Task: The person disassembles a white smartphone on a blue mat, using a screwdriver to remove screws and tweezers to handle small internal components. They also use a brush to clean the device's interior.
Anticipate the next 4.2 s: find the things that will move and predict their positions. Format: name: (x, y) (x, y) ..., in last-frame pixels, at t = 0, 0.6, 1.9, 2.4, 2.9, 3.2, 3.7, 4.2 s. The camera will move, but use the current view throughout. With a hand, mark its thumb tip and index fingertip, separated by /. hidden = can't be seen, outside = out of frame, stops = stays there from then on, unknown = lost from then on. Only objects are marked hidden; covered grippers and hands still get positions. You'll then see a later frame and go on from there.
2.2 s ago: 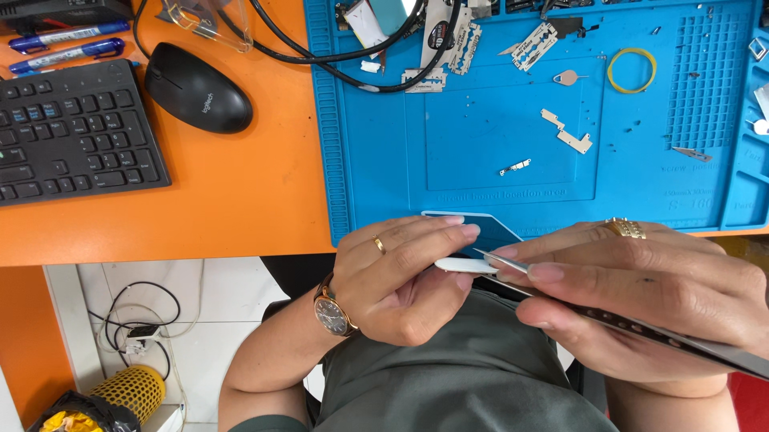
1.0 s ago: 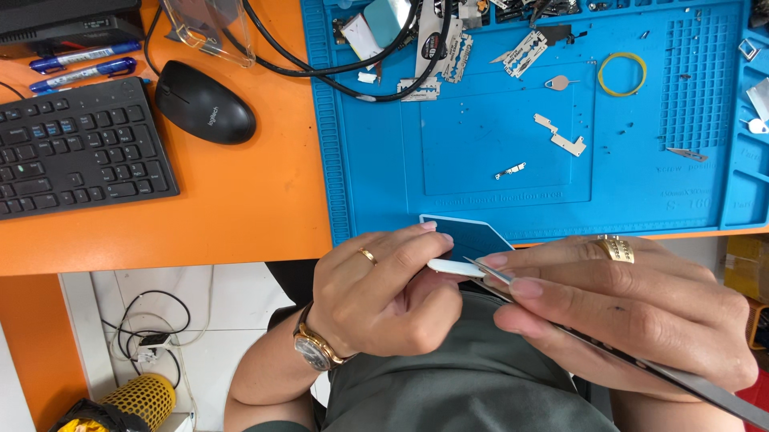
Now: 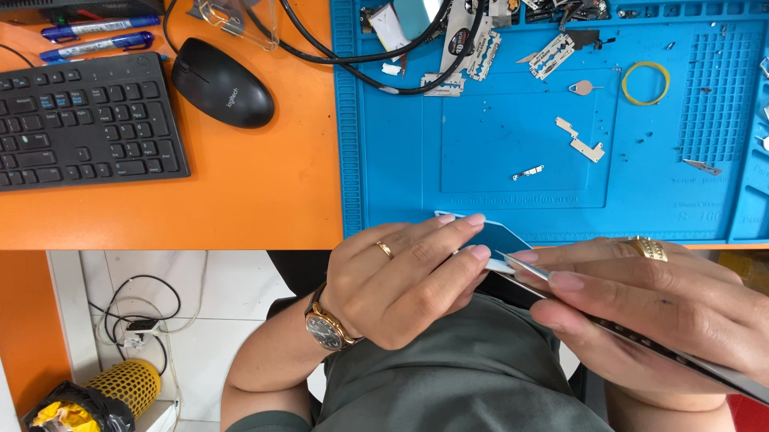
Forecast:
white smartphone screen assembly: (495, 252) (498, 252) (496, 260) (495, 256) (446, 339) (434, 330) (340, 204) (340, 208)
metal tweezers: (643, 338) (642, 337) (643, 354) (677, 290) (509, 249) (553, 222) (616, 109) outside
left hand: (492, 274)/(480, 257) (489, 274)/(480, 260) (494, 273)/(493, 237) (462, 237)/(476, 214) (466, 299)/(483, 300) (322, 245)/(447, 256) (254, 225)/(371, 160) (273, 226)/(359, 170)
right hand: (532, 328)/(562, 282) (530, 335)/(555, 282) (536, 337)/(568, 300) (623, 294)/(633, 247) (506, 269)/(483, 284) (512, 259)/(516, 279) (555, 120)/(548, 107) outside

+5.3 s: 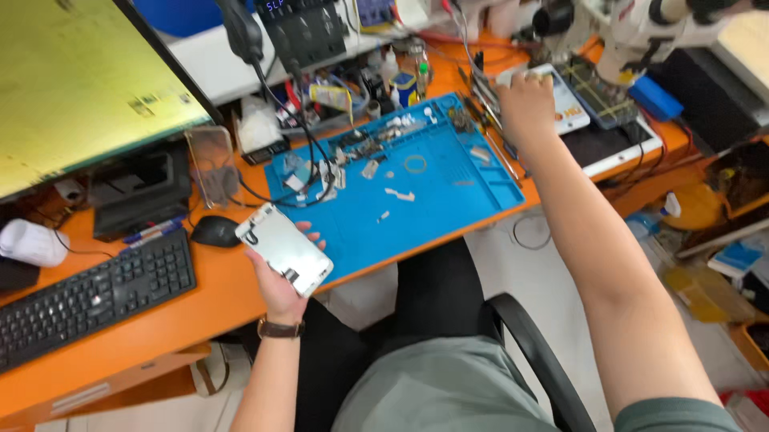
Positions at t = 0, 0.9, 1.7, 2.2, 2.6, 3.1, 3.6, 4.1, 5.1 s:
white smartphone screen assembly: (285, 250) (297, 266) (284, 256) (289, 255) (285, 261) (285, 253) (270, 242) (227, 196) (242, 207)
metal-handled scraper with flat black tip: hidden (469, 77) (420, 215) (456, 46) (447, 46) (449, 47) (445, 59) (402, 254) (432, 273)
left hand: (247, 254)/(285, 222) (264, 271)/(294, 249) (250, 265)/(291, 235) (254, 256)/(288, 237) (250, 264)/(279, 243) (250, 259)/(284, 237) (233, 248)/(275, 223) (184, 206)/(249, 172) (196, 222)/(232, 195)
right hand: (507, 106)/(501, 93) (494, 77)/(488, 76) (422, 224)/(426, 230) (447, 48)/(446, 49) (438, 47)/(438, 52) (438, 48)/(441, 56) (438, 55)/(441, 64) (422, 255)/(392, 257) (444, 262)/(423, 284)

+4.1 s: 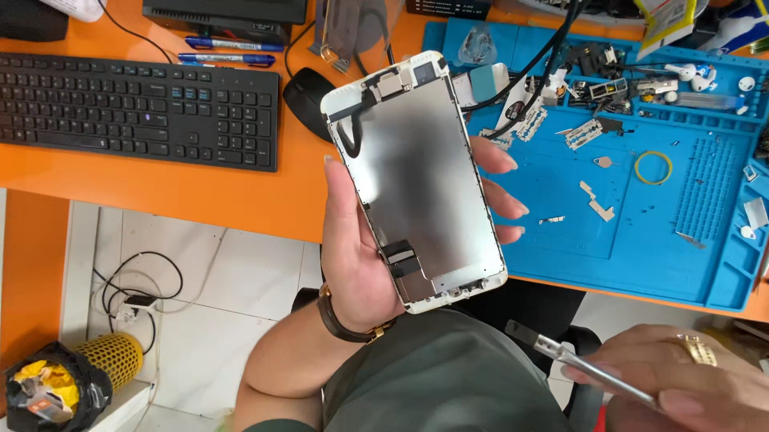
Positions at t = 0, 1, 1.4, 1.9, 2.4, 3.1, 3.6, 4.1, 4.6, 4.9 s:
white smartphone screen assembly: (416, 182) (427, 208) (438, 209) (445, 207) (450, 206) (447, 213) (459, 216) stops
left hand: (331, 166)/(474, 142) (341, 202)/(414, 157) (358, 169)/(506, 167) (368, 162)/(515, 172) (374, 161)/(525, 175) (369, 172)/(528, 183) (383, 172)/(532, 173) (388, 166)/(535, 177) (389, 164)/(535, 177) (392, 162)/(529, 176)
right hand: (636, 410)/(585, 372) (630, 383)/(572, 370) outside/(614, 396) (642, 404)/(576, 366) (645, 369)/(649, 370) (639, 370)/(583, 365) (646, 408)/(578, 371) (635, 391)/(575, 368) (643, 402)/(596, 347) (652, 390)/(587, 357)

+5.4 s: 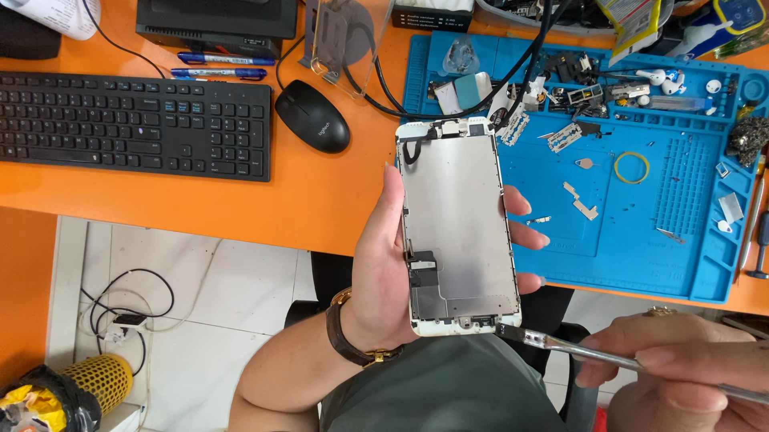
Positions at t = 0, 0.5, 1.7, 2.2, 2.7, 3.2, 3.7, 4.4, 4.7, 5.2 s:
white smartphone screen assembly: (458, 227) (460, 228) (476, 243) (478, 247) (479, 251) (476, 252) (456, 239) (398, 230) (406, 224) (441, 207)
metal-handled scraper with flat black tip: (615, 359) (617, 359) (629, 364) (630, 367) (631, 378) (629, 378) outside (743, 291) (705, 324) (624, 394)
left hand: (390, 170)/(507, 176) (395, 171)/(516, 180) (418, 174)/(533, 190) (428, 176)/(541, 211) (428, 179)/(544, 216) (424, 180)/(541, 212) (397, 185)/(513, 198) (333, 189)/(433, 172) (333, 183)/(448, 174) (365, 162)/(507, 168)
right hand: (698, 376)/(664, 354) (709, 368)/(664, 352) (722, 368)/(670, 357) (722, 368)/(667, 357) (722, 395)/(666, 377) (719, 390)/(667, 376) outside/(760, 271) outside outside outside/(664, 412)

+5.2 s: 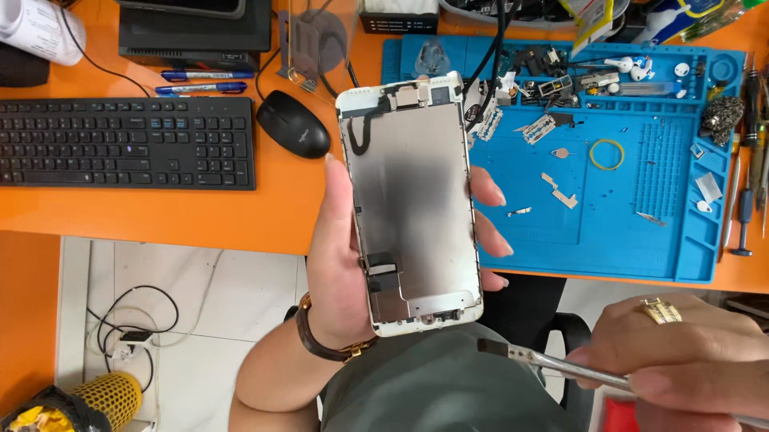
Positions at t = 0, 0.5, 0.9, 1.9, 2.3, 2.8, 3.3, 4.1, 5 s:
white smartphone screen assembly: (411, 204) (414, 221) (418, 224) (427, 225) (431, 225) (435, 232) (434, 229) (420, 227) (427, 239)
metal-handled scraper with flat black tip: (601, 376) (589, 367) (587, 367) (593, 344) (593, 349) (601, 348) (598, 355) (593, 360) (602, 340)
left hand: (335, 166)/(471, 163) (341, 179)/(475, 203) (345, 182)/(482, 201) (357, 178)/(489, 187) (366, 171)/(492, 184) (374, 169)/(498, 192) (371, 172)/(493, 184) (345, 178)/(479, 184) (354, 180)/(474, 183)
right hand: outside/(636, 390) (636, 393)/(614, 363) (640, 382)/(615, 367) (618, 357)/(579, 340) (626, 360)/(593, 341) (640, 355)/(611, 329) (644, 363)/(604, 340) (619, 361)/(594, 352) (679, 351)/(644, 329)

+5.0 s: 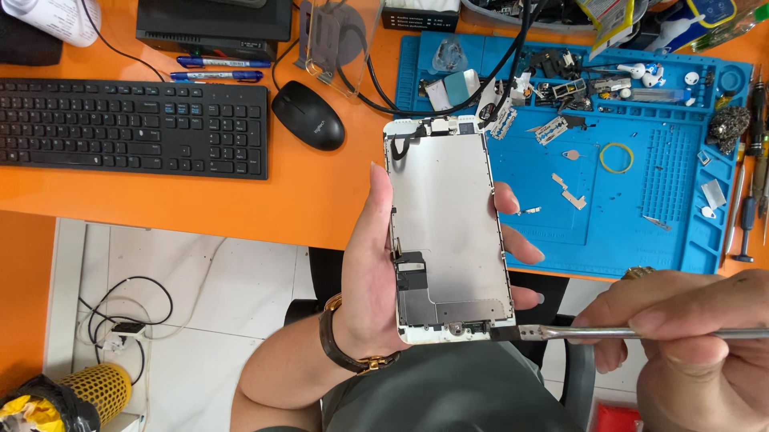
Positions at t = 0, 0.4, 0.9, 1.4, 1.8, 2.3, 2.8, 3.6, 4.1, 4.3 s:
metal-handled scraper with flat black tip: (622, 332) (620, 333) (622, 340) (631, 351) (630, 351) (630, 357) (630, 360) (626, 372) (618, 366) (618, 365)
left hand: (379, 170)/(498, 176) (381, 170)/(511, 208) (383, 172)/(512, 204) (386, 169)/(513, 196) (383, 170)/(520, 216) (386, 172)/(515, 197) (385, 176)/(517, 210) (383, 178)/(512, 192) stops
right hand: (702, 342)/(662, 323) (714, 348)/(668, 328) (724, 352)/(669, 329) (740, 364)/(680, 345) (732, 352)/(675, 340) (743, 366)/(679, 345) (734, 376)/(674, 348) (649, 366)/(604, 389) (669, 387)/(623, 354) (677, 390)/(633, 357)

